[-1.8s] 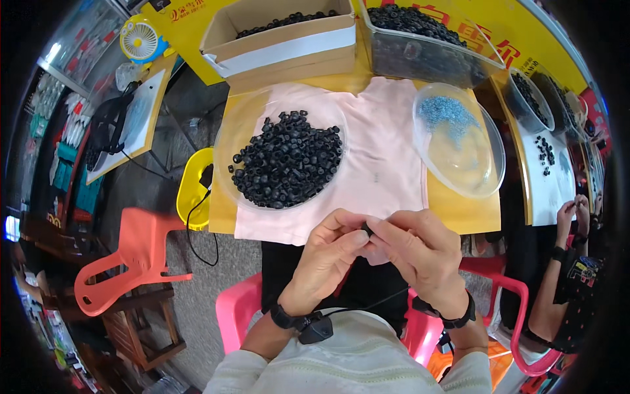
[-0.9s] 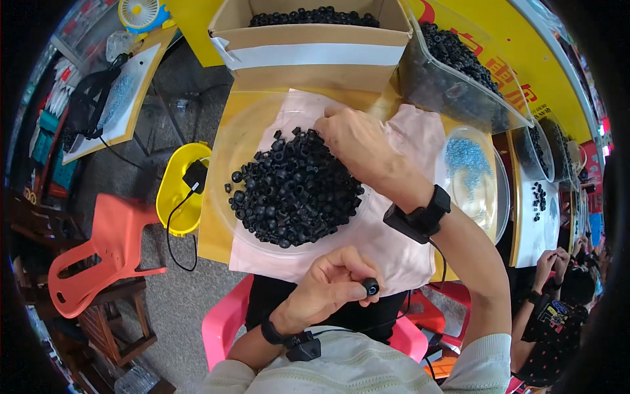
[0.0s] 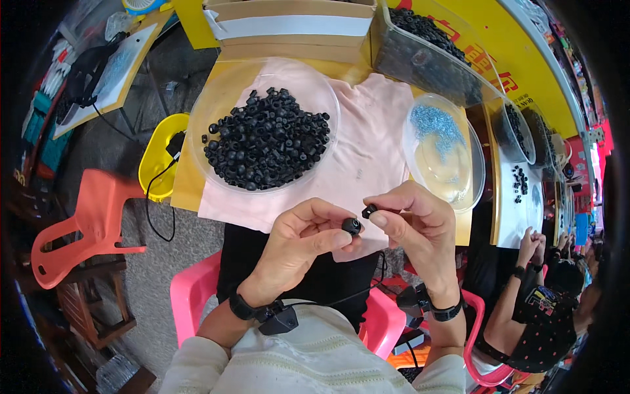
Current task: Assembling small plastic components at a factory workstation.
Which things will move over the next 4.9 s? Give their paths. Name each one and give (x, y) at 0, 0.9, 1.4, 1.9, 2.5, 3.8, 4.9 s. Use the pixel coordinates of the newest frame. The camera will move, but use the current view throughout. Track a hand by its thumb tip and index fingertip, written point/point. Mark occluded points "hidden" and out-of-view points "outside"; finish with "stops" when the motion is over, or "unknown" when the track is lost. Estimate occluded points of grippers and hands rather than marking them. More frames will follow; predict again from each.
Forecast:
black plastic round cap: (351, 226) (364, 232) (366, 234) (366, 230) (373, 236) (369, 212) hidden
small black plastic insert: (369, 211) (383, 230) (378, 230) (375, 225) (378, 229) (375, 212) hidden
left hand: (341, 239)/(347, 216) (354, 242)/(360, 223) (357, 242)/(362, 223) (356, 236)/(365, 226) (363, 231)/(373, 240) (362, 217)/(366, 205) (357, 221)/(365, 207)
right hand: (374, 220)/(371, 206) (387, 240)/(388, 220) (382, 239)/(382, 221) (374, 242)/(382, 221) (374, 245)/(388, 225) (380, 230)/(385, 212) (355, 196)/(367, 158)

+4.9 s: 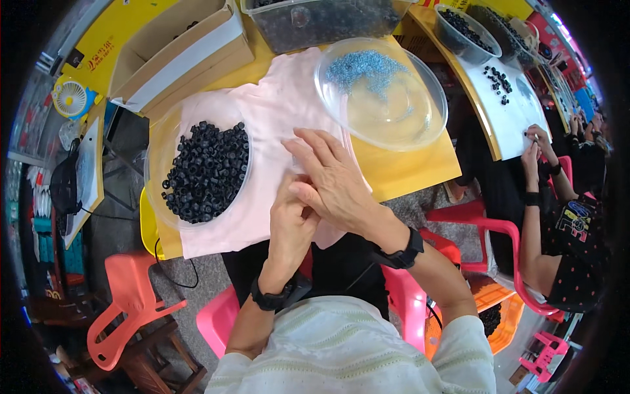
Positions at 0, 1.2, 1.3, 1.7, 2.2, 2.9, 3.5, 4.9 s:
left hand: (322, 204)/(321, 187) (371, 206)/(373, 190) (369, 205)/(371, 188) (312, 195)/(304, 170) (338, 205)/(334, 191) (305, 186)/(292, 161) (312, 188)/(311, 174) (301, 184)/(304, 172)
right hand: (296, 185)/(291, 143) (307, 178)/(301, 135) (307, 176)/(301, 134) (320, 169)/(315, 130) (318, 169)/(304, 141) (295, 174)/(300, 162) outside (306, 101)/(305, 94)

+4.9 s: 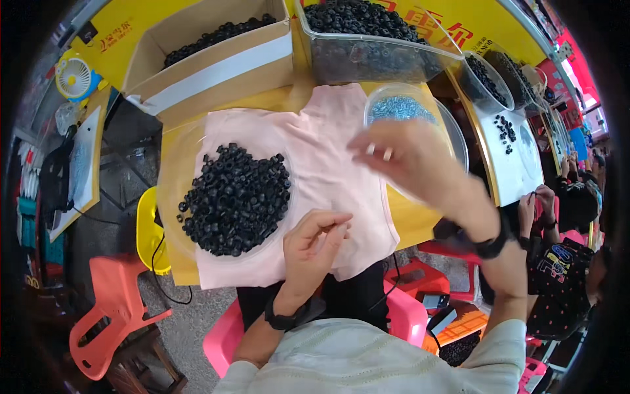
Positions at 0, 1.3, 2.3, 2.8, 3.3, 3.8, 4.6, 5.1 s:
black plastic round cap: hidden hidden (344, 244) (357, 243) (326, 247) (318, 262) (321, 271) (325, 265)
tiny metal spring: hidden hidden (363, 245) (366, 241) (344, 252) (322, 261) (325, 269) (328, 264)
left hand: (339, 229)/(345, 218) (242, 211)/(233, 194) (336, 251)/(341, 234) (349, 250)/(351, 234) (317, 252)/(321, 235) (311, 267)/(312, 252) (312, 275)/(316, 260) (315, 271)/(319, 253)
right hand: (364, 154)/(363, 145) (349, 214)/(345, 208) (376, 249)/(372, 239) (373, 247)/(370, 237) (346, 257)/(337, 235) (291, 151)/(290, 152) (360, 224)/(352, 210) (357, 216)/(348, 208)

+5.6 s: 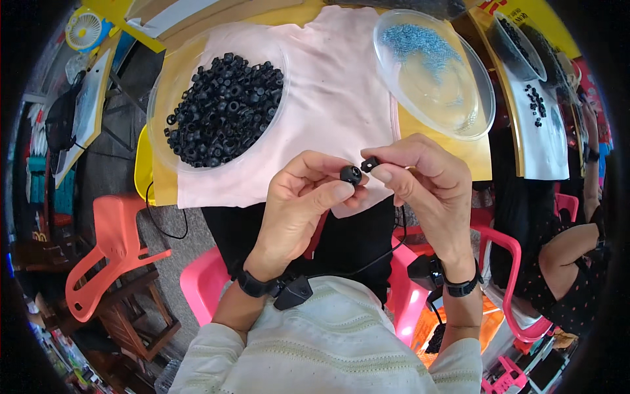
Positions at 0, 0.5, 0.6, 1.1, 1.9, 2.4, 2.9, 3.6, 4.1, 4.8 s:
black plastic round cap: (350, 175) (358, 171) (358, 171) (363, 171) (363, 168) (374, 151) (378, 158) (349, 180) (356, 161) (359, 155)
left hand: (341, 186)/(344, 163) (347, 179)/(353, 163) (347, 177)/(353, 165) (347, 171)/(356, 169) (349, 161)/(361, 165) (366, 145)/(374, 148) (365, 144)/(373, 146) (337, 174)/(353, 175) (341, 168)/(346, 155) (355, 163)/(355, 144)
right hand: (381, 171)/(373, 152) (380, 175)/(377, 155) (377, 174)/(375, 153) (372, 186)/(377, 155) (366, 178)/(373, 150) (379, 164)/(385, 134) (368, 171)/(374, 121) (346, 196)/(350, 160) (350, 175)/(359, 134) (374, 173)/(372, 151)

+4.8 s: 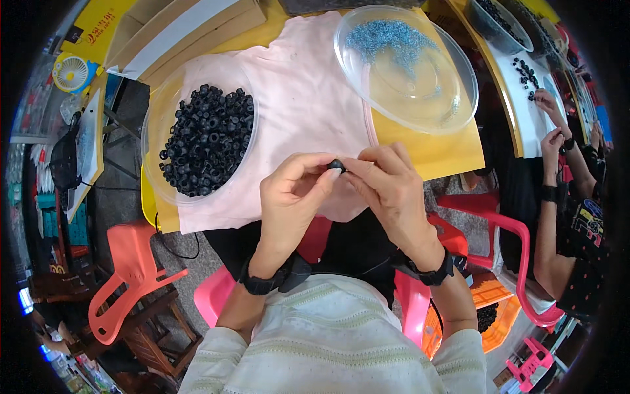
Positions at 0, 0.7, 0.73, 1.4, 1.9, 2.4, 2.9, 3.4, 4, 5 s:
black plastic round cap: hidden hidden hidden hidden hidden hidden hidden hidden (273, 164) (298, 179)
left hand: (333, 174)/(331, 156) (327, 182)/(324, 157) (323, 181)/(320, 157) (374, 183)/(376, 164) (368, 184)/(367, 145) (236, 178)/(245, 162) (193, 161)/(190, 150) (216, 155)/(211, 141) (274, 176)/(273, 161) (296, 189)/(297, 173)
right hand: (354, 181)/(348, 161) (300, 162)/(295, 122) (301, 161)/(296, 122) (307, 176)/(293, 140) (311, 175)/(298, 139) (350, 58)/(348, 59) outside (454, 97)/(450, 85) (442, 93)/(444, 88) (338, 153)/(334, 139)

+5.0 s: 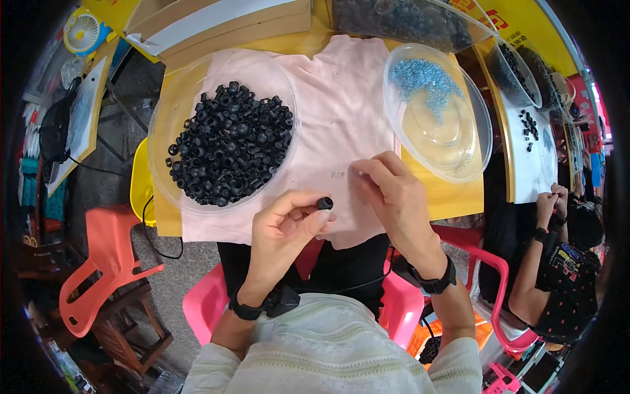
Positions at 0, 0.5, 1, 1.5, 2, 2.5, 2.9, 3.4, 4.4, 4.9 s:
black plastic round cap: (325, 204) (327, 212) (343, 233) (321, 243) (330, 253) (323, 242) (312, 224) (337, 242) (352, 241) (355, 253)
small black plastic insert: hidden hidden hidden hidden hidden (281, 100) (333, 198) (351, 244) (357, 232) (360, 246)
tiny metal spring: hidden (350, 215) (349, 237) (324, 242) (335, 252) (327, 240) (315, 220) hidden hidden hidden
left hand: (322, 214)/(324, 198) (322, 225)/(329, 202) (338, 246)/(347, 220) (312, 249)/(328, 236) (319, 260)/(339, 248) (313, 250)/(329, 235) (303, 236)/(313, 213) (328, 253)/(338, 232) (337, 241)/(355, 233) (338, 250)/(357, 246)
right hand: (364, 183)/(363, 169) (367, 221)/(364, 207) (362, 246)/(360, 229) (328, 215)/(320, 190) (287, 96)/(286, 91) (293, 101)/(289, 98) (344, 206)/(335, 187) (366, 246)/(353, 231) (356, 251)/(362, 224) (357, 262)/(364, 238)

